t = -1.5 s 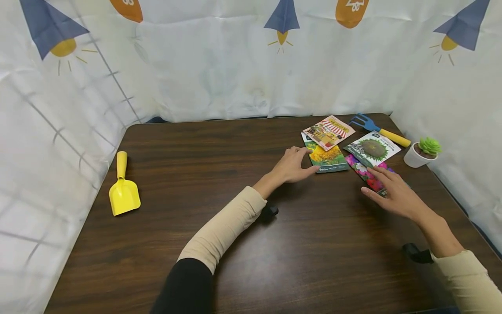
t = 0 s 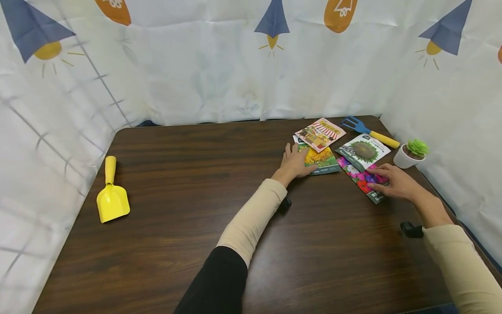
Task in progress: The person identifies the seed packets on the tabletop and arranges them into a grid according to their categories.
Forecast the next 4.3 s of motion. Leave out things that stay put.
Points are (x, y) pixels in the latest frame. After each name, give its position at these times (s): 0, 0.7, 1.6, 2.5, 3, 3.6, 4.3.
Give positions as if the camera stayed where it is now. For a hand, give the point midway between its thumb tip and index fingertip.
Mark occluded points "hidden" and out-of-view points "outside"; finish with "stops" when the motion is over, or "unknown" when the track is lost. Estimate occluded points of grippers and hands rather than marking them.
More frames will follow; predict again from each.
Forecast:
yellow sunflower seed packet: (318, 155) (316, 158) (316, 161) (310, 167) (309, 168) (300, 172) (284, 178)
left hand: (308, 157) (307, 161) (308, 160) (301, 169) (301, 169) (293, 174) (276, 180)

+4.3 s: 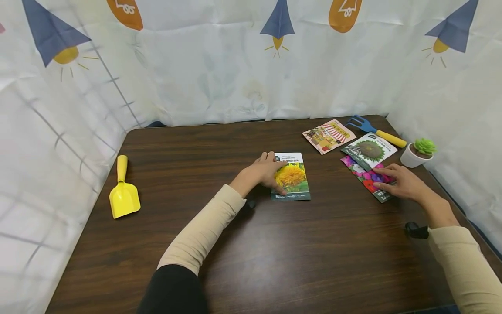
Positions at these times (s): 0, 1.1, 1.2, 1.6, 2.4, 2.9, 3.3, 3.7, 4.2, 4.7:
yellow sunflower seed packet: (289, 176) (250, 188) (247, 190) (237, 196) (231, 212) stops
pink and purple petunia seed packet: (371, 177) (371, 177) (371, 177) (371, 177) (367, 176) (365, 181) (362, 186) (357, 191) (347, 196) (336, 200)
left hand: (282, 179) (241, 191) (238, 193) (228, 200) (221, 217) stops
right hand: (371, 179) (370, 179) (370, 179) (370, 179) (367, 179) (361, 182) (353, 186) (347, 190) (339, 196) (328, 201)

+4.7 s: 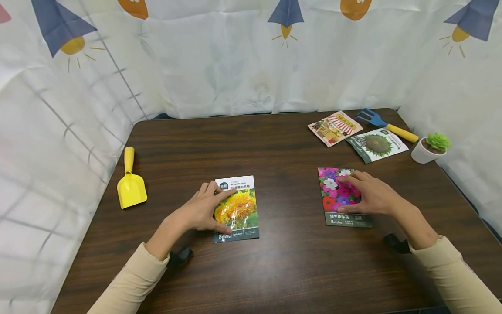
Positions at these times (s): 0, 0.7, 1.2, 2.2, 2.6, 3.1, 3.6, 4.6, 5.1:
pink and purple petunia seed packet: (343, 196) (323, 201) (312, 201) stops
right hand: (334, 197) (312, 202) (302, 202) (299, 201) (299, 202) (299, 200) (304, 190) (325, 145) (329, 133)

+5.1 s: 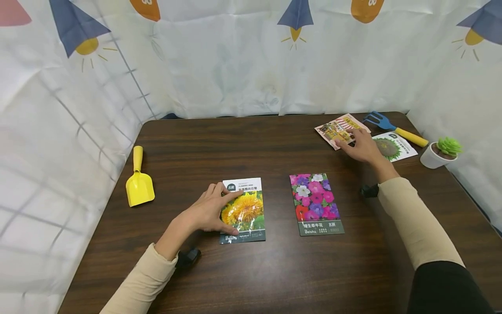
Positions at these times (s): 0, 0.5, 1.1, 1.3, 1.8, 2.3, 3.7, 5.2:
pink seed packet with striped shop picture: (342, 131) (343, 131) (335, 132) (329, 133) (314, 135) (302, 137) hidden hidden
right hand: (337, 135) (336, 134) (328, 141) (324, 141) (311, 145) (301, 146) unknown

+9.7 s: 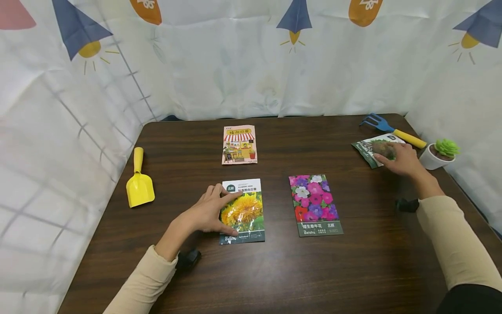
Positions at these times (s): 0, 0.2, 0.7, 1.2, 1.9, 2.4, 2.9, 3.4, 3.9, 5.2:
white seed packet with green flower: (383, 150) (382, 150) (380, 150) (370, 150) (341, 147) (324, 146) (312, 145) (302, 144) (298, 143) (297, 142)
right hand: (378, 149) (377, 149) (376, 150) (365, 152) (336, 150) (320, 150) (307, 149) (298, 148) (294, 147) (301, 154)

